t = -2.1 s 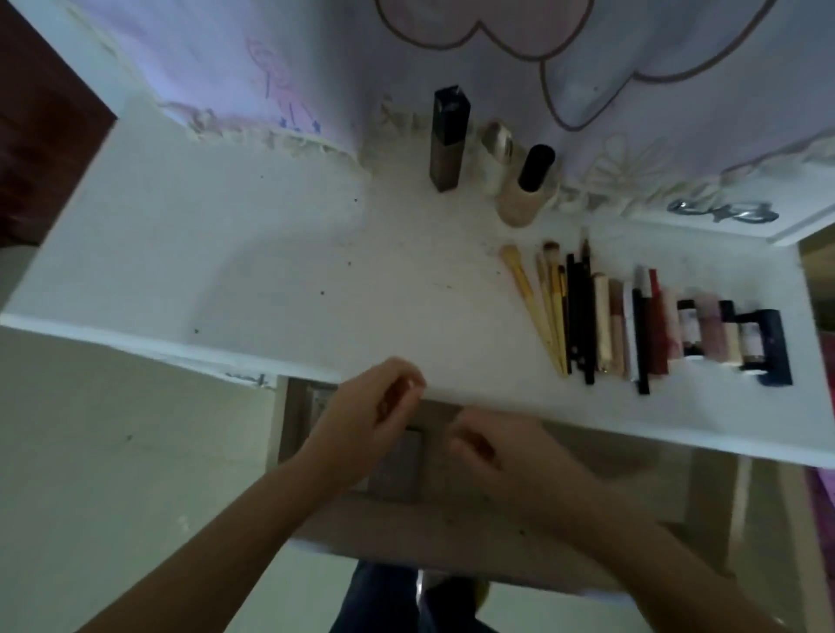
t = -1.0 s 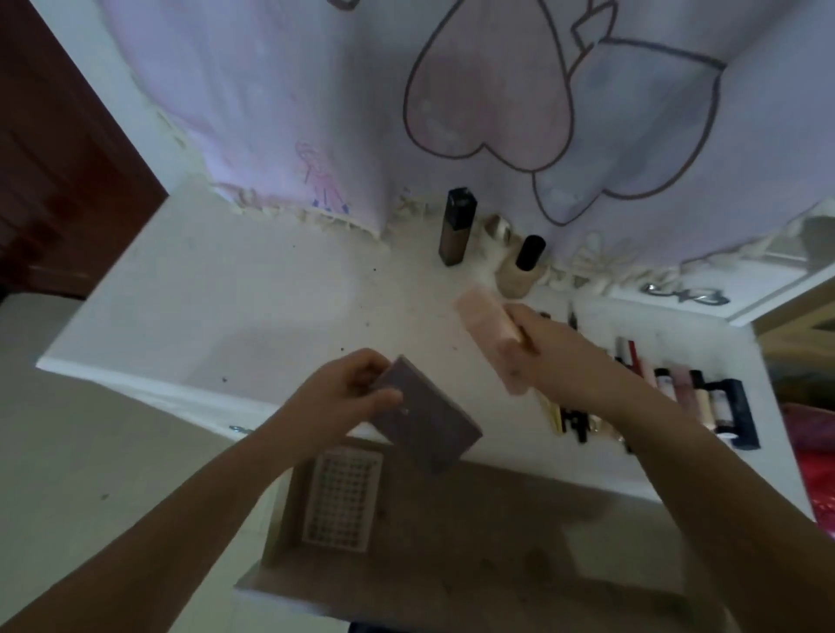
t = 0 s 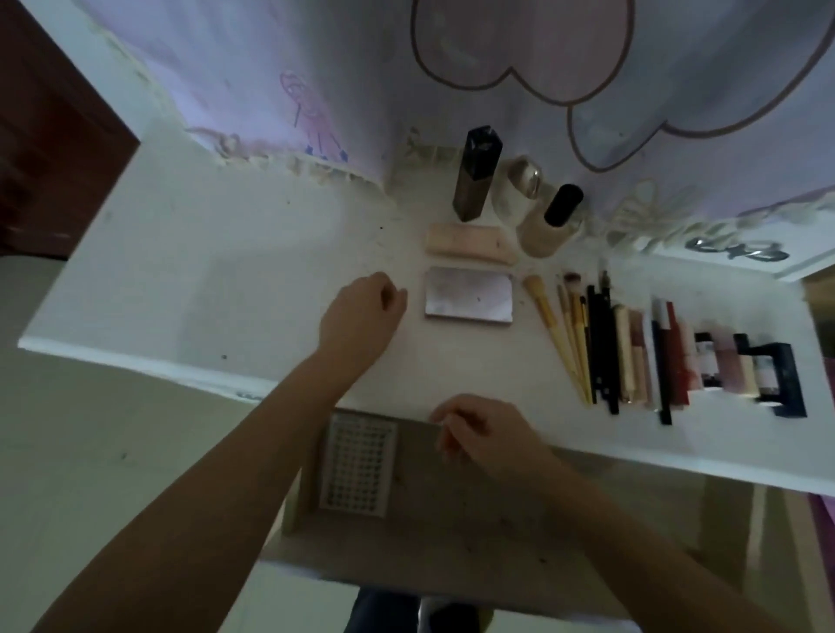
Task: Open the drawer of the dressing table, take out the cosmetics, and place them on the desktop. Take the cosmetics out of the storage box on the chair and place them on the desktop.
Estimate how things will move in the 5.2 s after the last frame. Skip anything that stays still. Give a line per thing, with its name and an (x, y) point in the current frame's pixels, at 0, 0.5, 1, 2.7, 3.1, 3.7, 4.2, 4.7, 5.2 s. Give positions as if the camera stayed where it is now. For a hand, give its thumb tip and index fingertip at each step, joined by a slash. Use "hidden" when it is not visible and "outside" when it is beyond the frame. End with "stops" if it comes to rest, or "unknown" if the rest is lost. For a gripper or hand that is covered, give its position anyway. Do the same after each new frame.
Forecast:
wooden drawer with lilac front: (515, 529) (515, 529) (515, 529) (515, 529) (531, 538) (549, 509) (566, 500) (578, 562) (578, 562)
clear false eyelash box: (359, 465) (361, 466) (365, 524) (385, 275) stops
left hand: (404, 288)/(389, 300) (355, 482)/(339, 437) (330, 510)/(326, 519) (457, 604)/(454, 622) (461, 579)/(451, 572) (463, 476)/(480, 485) (503, 456)/(503, 461) (760, 488)/(758, 392) outside
right hand: (448, 415)/(430, 421) (384, 468)/(375, 474) (408, 487)/(398, 504) outside (614, 614)/(593, 584) (641, 545)/(624, 511) (641, 489)/(625, 496) (821, 513)/outside outside

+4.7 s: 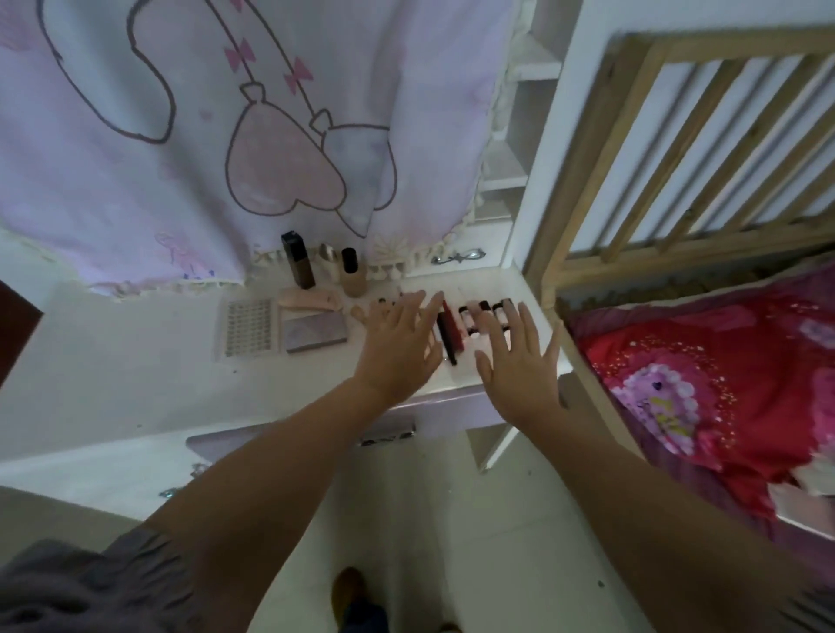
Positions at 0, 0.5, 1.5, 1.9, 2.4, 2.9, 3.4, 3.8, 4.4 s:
left hand: (436, 345)/(430, 306) (530, 407)/(531, 372) unknown
right hand: (484, 353)/(492, 327) (573, 432)/(610, 422) unknown

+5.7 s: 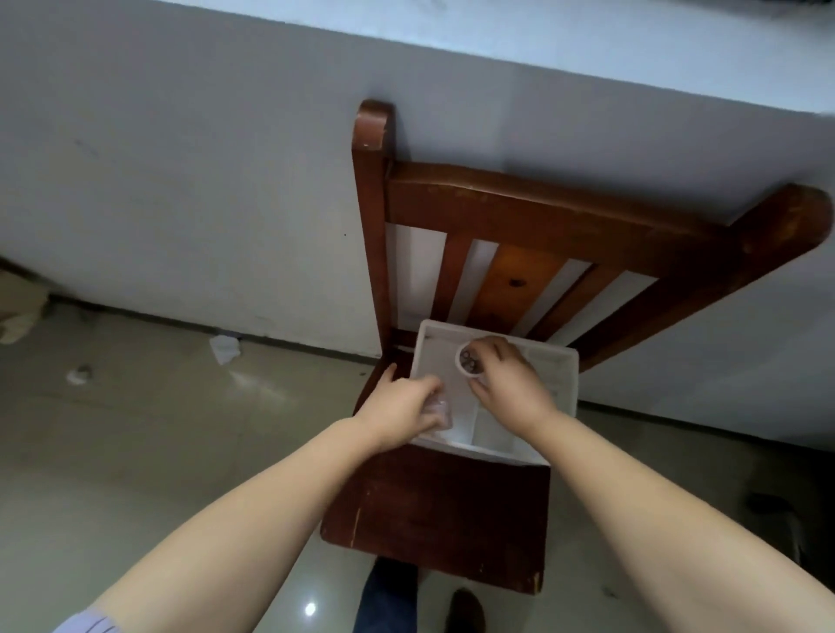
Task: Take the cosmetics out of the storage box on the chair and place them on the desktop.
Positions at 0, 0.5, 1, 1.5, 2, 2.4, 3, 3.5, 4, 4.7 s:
small round white jar: (471, 360) (382, 509) outside hidden hidden hidden hidden hidden hidden hidden
pink square blush compact: (437, 415) (321, 581) outside hidden hidden hidden hidden hidden hidden hidden
tiny clear square eyeshadow case: (434, 407) outside hidden hidden hidden hidden hidden hidden hidden hidden
left hand: (442, 411)/(438, 392) (294, 581)/(287, 583) unknown
right hand: (469, 378)/(469, 345) (385, 544)/(372, 496) outside unknown

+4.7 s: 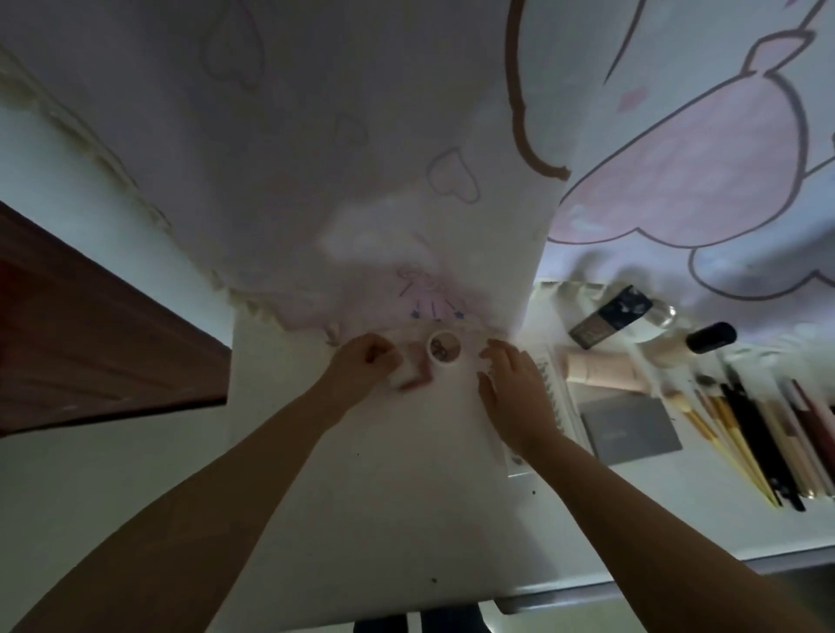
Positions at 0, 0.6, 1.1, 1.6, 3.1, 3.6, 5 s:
tiny clear square eyeshadow case: (401, 371) (446, 404) (437, 414) (437, 414) hidden hidden hidden
left hand: (399, 356)/(394, 359) (443, 403)/(435, 381) (490, 338)/(482, 320) outside unknown
right hand: (482, 378)/(484, 360) (494, 392)/(489, 381) (524, 372)/(525, 353) outside unknown

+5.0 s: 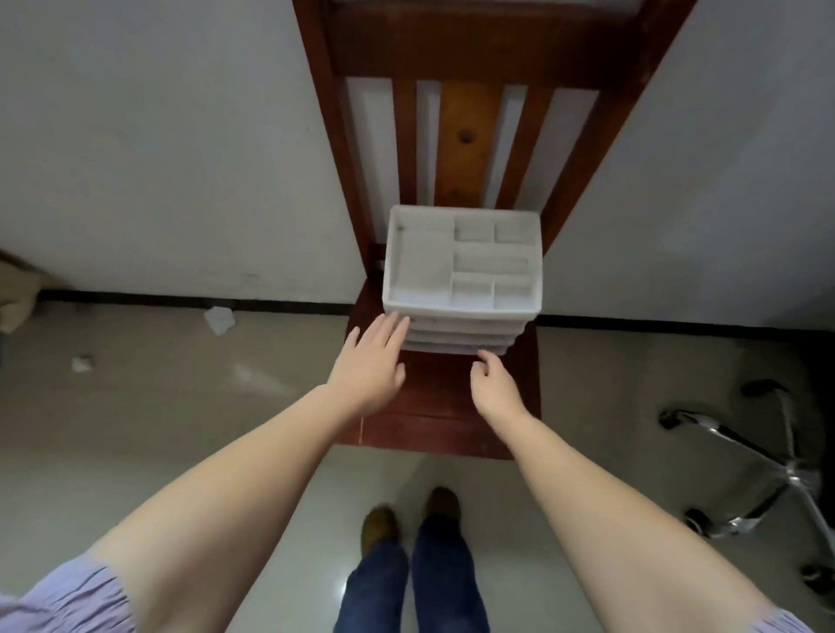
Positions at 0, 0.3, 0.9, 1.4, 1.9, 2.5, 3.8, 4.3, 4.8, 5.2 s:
clear plastic organizer drawer: (459, 325) (462, 325) (464, 359) (456, 355) (456, 355) (458, 326) hidden hidden hidden hidden
whitish clear square makeup case: hidden hidden (428, 346) (435, 347) (439, 347) (432, 374) outside hidden hidden hidden
brownish pink square makeup case: hidden hidden (475, 350) (470, 348) (486, 344) (487, 384) outside hidden hidden hidden
left hand: (402, 359)/(404, 311) (394, 344)/(414, 294) (388, 341)/(414, 291) (431, 358)/(441, 326) (439, 362)/(446, 317) (439, 381)/(429, 333) outside unknown
right hand: (478, 365)/(479, 349) (454, 345)/(457, 324) (448, 416)/(447, 388) (464, 362)/(464, 338) (474, 340)/(473, 324) (473, 378)/(478, 331) outside unknown

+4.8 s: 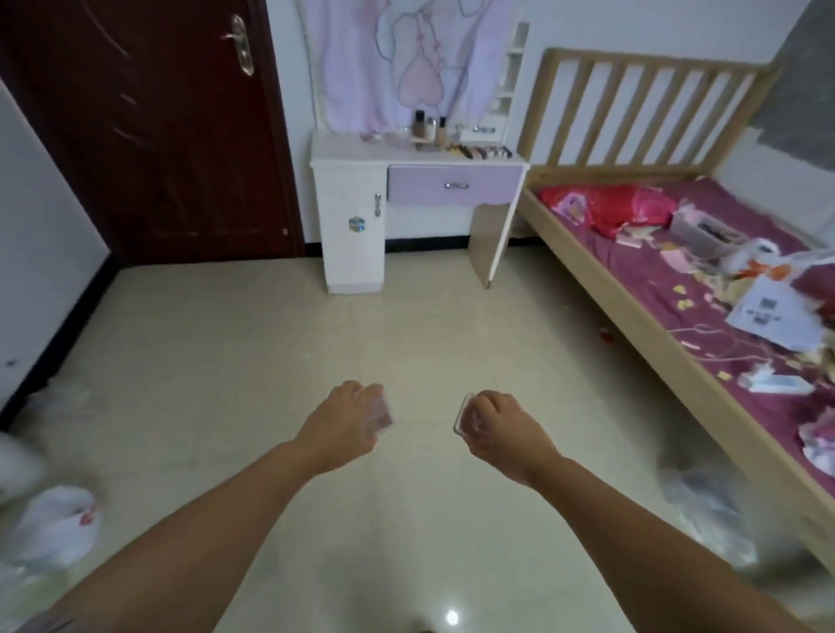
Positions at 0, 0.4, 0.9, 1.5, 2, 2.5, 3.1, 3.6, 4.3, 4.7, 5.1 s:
whitish clear square makeup case: (378, 412) (367, 281) (357, 181) (374, 141) (388, 143) (389, 148) (396, 134) (404, 120) hidden hidden hidden
brownish pink square makeup case: (468, 418) (430, 281) (400, 188) (404, 144) (404, 148) (405, 151) hidden hidden hidden hidden hidden
left hand: (378, 427)/(380, 383) (367, 295)/(365, 263) (357, 192)/(357, 172) (374, 150)/(374, 138) (388, 152)/(389, 149) (391, 155)/(391, 149) (437, 121)/(442, 129) (441, 179)/(461, 175) (375, 288)/(402, 296) (423, 398)/(456, 422) (504, 605)/outside
right hand: (467, 431)/(471, 414) (430, 290)/(431, 274) (398, 195)/(402, 186) (404, 148)/(406, 145) (404, 151)/(405, 149) (405, 152)/(405, 150) (444, 127)/(458, 122) (437, 195)/(454, 200) (320, 316)/(322, 339) (328, 434)/(319, 477) outside

